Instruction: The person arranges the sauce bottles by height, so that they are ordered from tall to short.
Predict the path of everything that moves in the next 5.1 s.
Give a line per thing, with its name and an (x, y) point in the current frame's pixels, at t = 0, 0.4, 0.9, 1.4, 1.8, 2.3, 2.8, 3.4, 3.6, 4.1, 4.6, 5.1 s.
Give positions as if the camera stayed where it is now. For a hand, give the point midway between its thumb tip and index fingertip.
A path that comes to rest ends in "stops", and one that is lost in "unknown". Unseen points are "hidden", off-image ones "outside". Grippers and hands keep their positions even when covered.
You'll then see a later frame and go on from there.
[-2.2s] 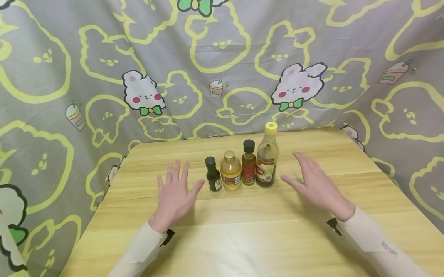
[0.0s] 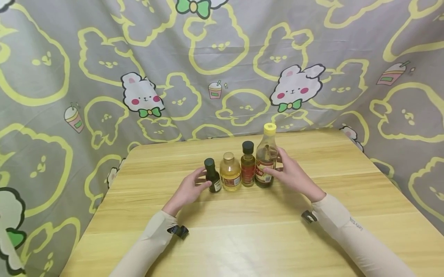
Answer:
tall sauce bottle with yellow cap: (266, 158) (267, 156) (267, 153) (266, 150) (267, 148) (267, 145) (268, 142) (269, 137) (269, 135) (270, 132) stops
right hand: (267, 157) (268, 155) (268, 151) (267, 149) (268, 147) (269, 144) (269, 141) (270, 137) (271, 135) (271, 132) (272, 129) (272, 128)

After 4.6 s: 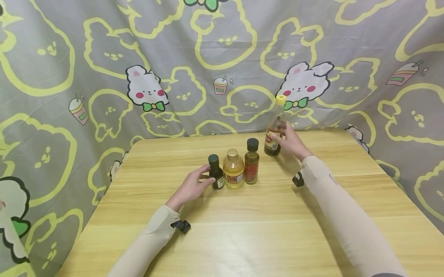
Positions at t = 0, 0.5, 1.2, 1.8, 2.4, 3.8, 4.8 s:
right hand: (278, 127) (277, 126) (281, 125) (281, 130) (271, 140) (255, 158) (254, 160)

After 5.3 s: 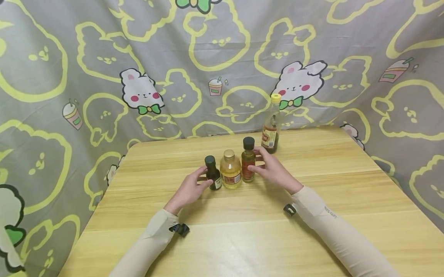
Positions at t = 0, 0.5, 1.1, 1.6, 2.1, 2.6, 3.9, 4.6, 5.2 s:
slim bottle with red label and black cap: (248, 162) (249, 159) (249, 157) (250, 154) (250, 149) (250, 145) (249, 138) stops
right hand: (250, 159) (250, 156) (251, 154) (251, 151) (252, 147) (252, 142) (251, 135) stops

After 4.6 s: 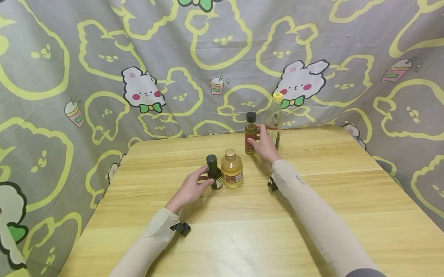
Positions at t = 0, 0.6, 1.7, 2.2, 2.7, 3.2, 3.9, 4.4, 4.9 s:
right hand: (252, 132) (252, 131) (253, 131) (253, 133) (249, 139) (242, 147) (234, 157) (232, 160) (232, 161)

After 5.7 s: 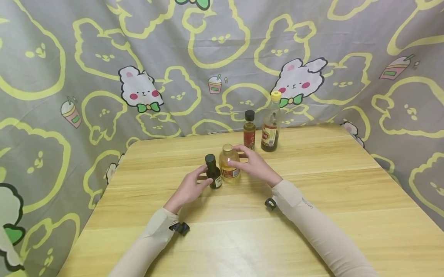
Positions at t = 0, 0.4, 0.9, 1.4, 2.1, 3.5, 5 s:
wide golden bottle with gold cap: (230, 165) (229, 162) (230, 159) (230, 156) (230, 152) (229, 145) (229, 142)
right hand: (229, 156) (230, 153) (230, 150) (230, 147) (230, 143) (229, 135) (229, 132)

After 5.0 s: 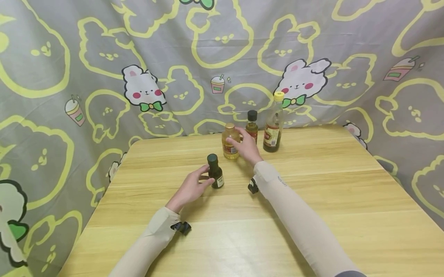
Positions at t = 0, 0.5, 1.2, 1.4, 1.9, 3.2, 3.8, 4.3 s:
small dark bottle with green cap: (215, 172) (215, 172) (215, 172) (215, 172) (215, 172) (214, 157) (212, 153) (211, 148)
right hand: (231, 132) (233, 134) (246, 144) (249, 148) (257, 154) (262, 161) stops

